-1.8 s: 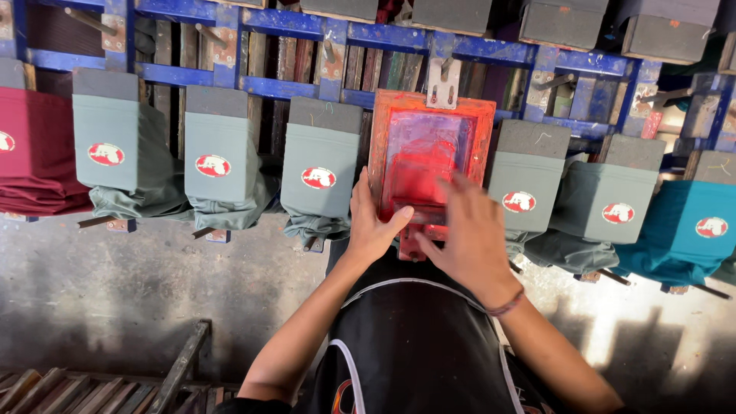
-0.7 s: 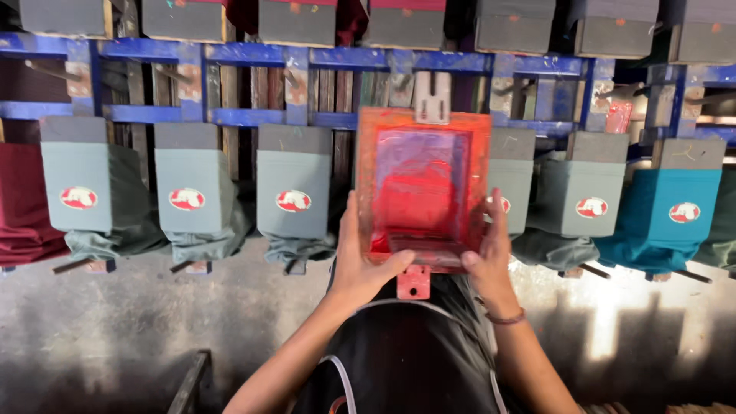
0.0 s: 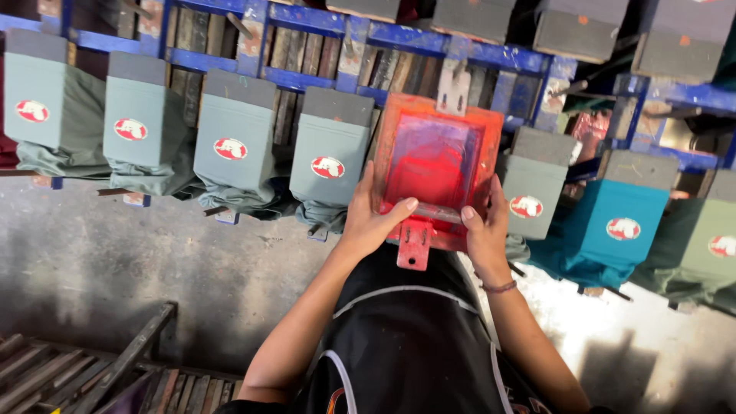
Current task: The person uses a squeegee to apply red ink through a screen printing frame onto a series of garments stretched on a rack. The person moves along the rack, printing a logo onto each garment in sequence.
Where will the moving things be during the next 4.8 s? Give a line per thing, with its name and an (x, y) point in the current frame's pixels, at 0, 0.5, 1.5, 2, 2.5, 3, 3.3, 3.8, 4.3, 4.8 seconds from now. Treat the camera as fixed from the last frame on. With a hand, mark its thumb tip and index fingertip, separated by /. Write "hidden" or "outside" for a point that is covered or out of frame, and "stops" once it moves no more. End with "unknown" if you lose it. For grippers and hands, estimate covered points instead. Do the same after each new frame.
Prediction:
red wooden screen printing frame: (435, 170) (438, 168) (432, 161) (505, 188) (569, 178) (561, 182) (564, 185) (567, 185) stops
ink-stained squeegee: (434, 212) (431, 220) (429, 215) (500, 244) (566, 229) (560, 239) (561, 244) (550, 236) (552, 240) (565, 240)
left hand: (416, 202)/(368, 162) (417, 217)/(373, 160) (412, 218)/(371, 156) (486, 235)/(428, 174) (563, 220)/(497, 169) (557, 234)/(493, 183) (553, 247)/(495, 188) (547, 239)/(487, 185) (558, 254)/(489, 182) (558, 245)/(493, 182)
right hand: (465, 212)/(498, 181) (461, 227)/(500, 175) (412, 247)/(478, 169) (542, 245)/(567, 209) (606, 226)/(621, 185) (603, 242)/(616, 197) (596, 249)/(615, 200) (545, 262)/(551, 228) (569, 246)/(546, 233) (604, 249)/(621, 194)

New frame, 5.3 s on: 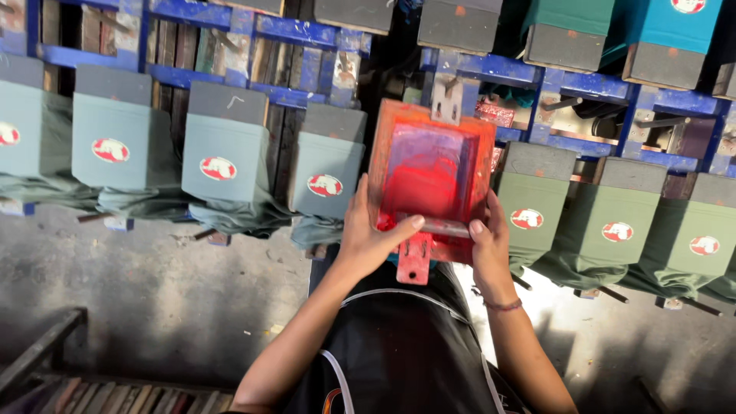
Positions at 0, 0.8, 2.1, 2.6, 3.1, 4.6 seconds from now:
red wooden screen printing frame: (431, 181) (432, 183) (521, 214) (558, 208) (560, 209) (606, 215)
ink-stained squeegee: (436, 225) (437, 236) (522, 262) (561, 248) (561, 260) (605, 280)
left hand: (422, 225)/(363, 174) (421, 241)/(365, 182) (529, 263)/(455, 198) (583, 255)/(495, 204) (568, 268)/(493, 206) (607, 291)/(529, 217)
right hand: (477, 224)/(492, 193) (435, 255)/(488, 186) (562, 264)/(574, 232) (592, 242)/(600, 208) (598, 260)/(607, 208) (655, 279)/(657, 226)

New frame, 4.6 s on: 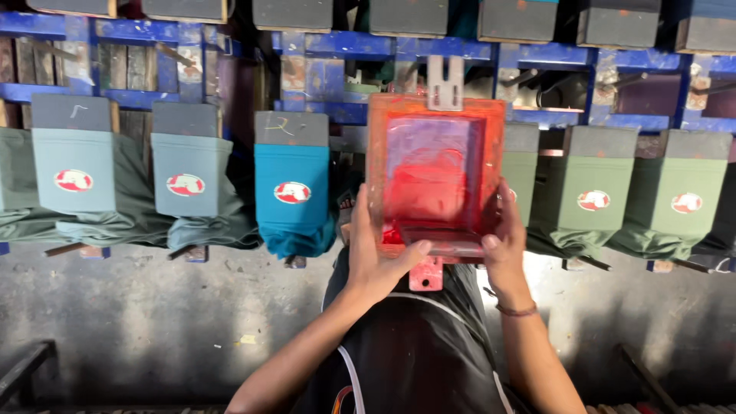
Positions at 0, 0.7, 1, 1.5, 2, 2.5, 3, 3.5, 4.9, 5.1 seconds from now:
red wooden screen printing frame: (435, 176) (531, 178) (527, 174) (531, 174) (529, 172) (620, 192) (657, 188) (639, 180) (714, 194) outside
ink-stained squeegee: (442, 243) (537, 232) (532, 226) (524, 191) (537, 230) (630, 242) (670, 227) (641, 235) (726, 250) outside
left hand: (426, 253)/(360, 187) (534, 237)/(462, 191) (528, 229)/(459, 181) (527, 232)/(457, 182) (530, 237)/(456, 181) (652, 237)/(550, 188) (715, 228)/(591, 192) (652, 237)/(572, 191) outside/(637, 198) outside/(683, 194)
right hand: (490, 236)/(505, 181) (576, 225)/(581, 175) (563, 219)/(577, 173) (537, 200)/(521, 192) (564, 232)/(594, 181) (663, 232)/(663, 205) (697, 212)/(683, 180) (669, 226)/(673, 182) outside outside

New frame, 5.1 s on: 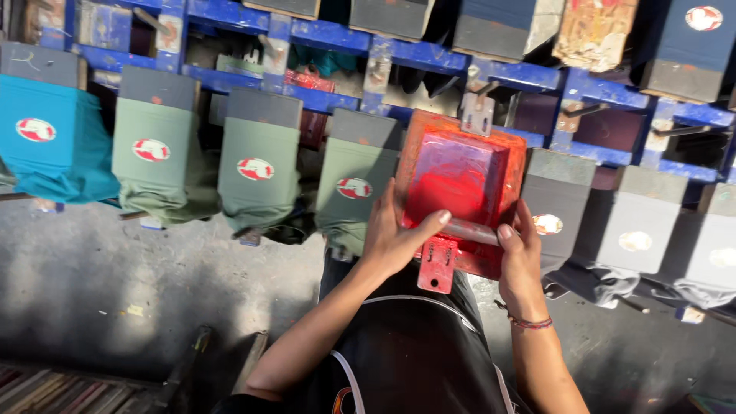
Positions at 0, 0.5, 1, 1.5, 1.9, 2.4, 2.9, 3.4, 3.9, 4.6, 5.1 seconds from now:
red wooden screen printing frame: (459, 192) (474, 186) (472, 180) (465, 178) (466, 180) (465, 180) (465, 179) (466, 181) (465, 180) (573, 212) (587, 206)
ink-stained squeegee: (466, 230) (470, 241) (464, 220) (488, 218) (480, 198) (462, 229) (463, 233) (467, 198) (462, 237) (576, 249) (581, 260)
left hand: (442, 221)/(390, 180) (457, 239)/(406, 188) (443, 224)/(402, 182) (432, 218)/(402, 184) (429, 213)/(405, 183) (414, 208)/(400, 183) (420, 207)/(403, 181) (432, 221)/(402, 183) (452, 242)/(401, 182) (594, 239)/(513, 199) (574, 262)/(518, 207)
right hand: (505, 228)/(524, 202) (500, 247)/(529, 196) (476, 229)/(466, 220) (485, 238)/(507, 228) (473, 217)/(495, 203) (460, 227)/(450, 227) (469, 233)/(450, 225) (481, 206)/(461, 189) (476, 255)/(535, 195) (609, 244)/(616, 222) (611, 263)/(635, 215)

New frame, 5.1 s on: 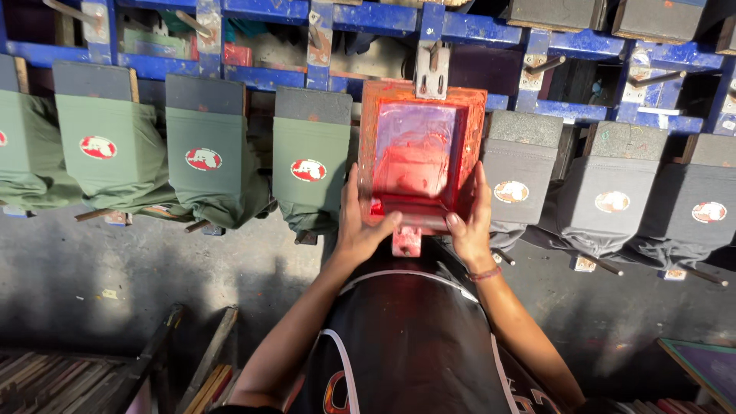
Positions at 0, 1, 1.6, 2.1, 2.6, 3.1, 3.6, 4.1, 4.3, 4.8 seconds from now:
red wooden screen printing frame: (420, 158) (412, 155) (528, 182) (542, 171) (544, 167) (542, 168) (651, 194) (673, 185) (673, 186) (680, 185)
ink-stained squeegee: (416, 215) (412, 214) (529, 224) (535, 225) (532, 191) (542, 229) (641, 235) (667, 240) (668, 236) (655, 235)
left hand: (399, 218)/(353, 165) (396, 222)/(348, 158) (527, 225)/(455, 175) (529, 230)/(468, 173) (525, 232)/(467, 172) (529, 237)/(467, 171) (673, 240)/(573, 181) (669, 250)/(593, 191) (650, 239)/(577, 189) (673, 253)/(586, 184)
right hand: (445, 217)/(481, 163) (423, 232)/(485, 166) (566, 223)/(589, 187) (566, 229)/(596, 176) (548, 193)/(531, 184) (561, 243)/(599, 183) (689, 239)/(695, 206) (695, 248)/(719, 188) (690, 255)/outside (672, 240)/(645, 225)

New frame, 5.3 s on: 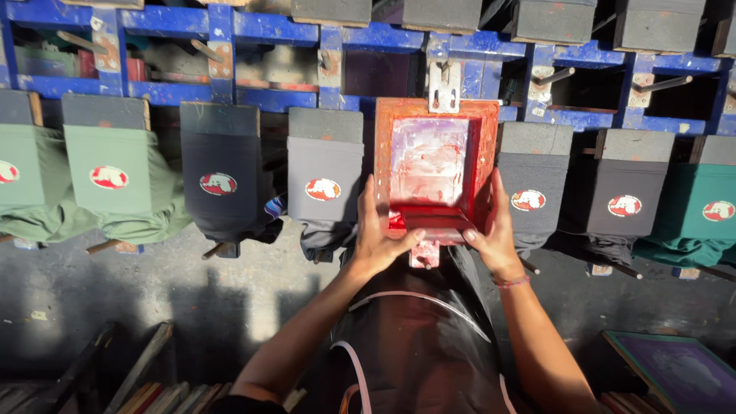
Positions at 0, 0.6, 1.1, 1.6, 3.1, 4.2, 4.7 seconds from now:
red wooden screen printing frame: (436, 169) (563, 175) (566, 179) (568, 177) (679, 183) (675, 184) outside
ink-stained squeegee: (438, 228) (572, 214) (566, 231) (549, 223) (673, 234) (675, 238) outside
left hand: (420, 235)/(369, 174) (583, 217)/(492, 179) (558, 235)/(491, 182) (562, 244)/(489, 184) (686, 240)/(603, 190) (669, 252)/(601, 189) outside/(724, 194)
right hand: (461, 234)/(498, 170) (598, 205)/(611, 174) (585, 238)/(627, 179) (566, 229)/(548, 214) (709, 233)/(720, 184) (697, 249)/(735, 195) outside

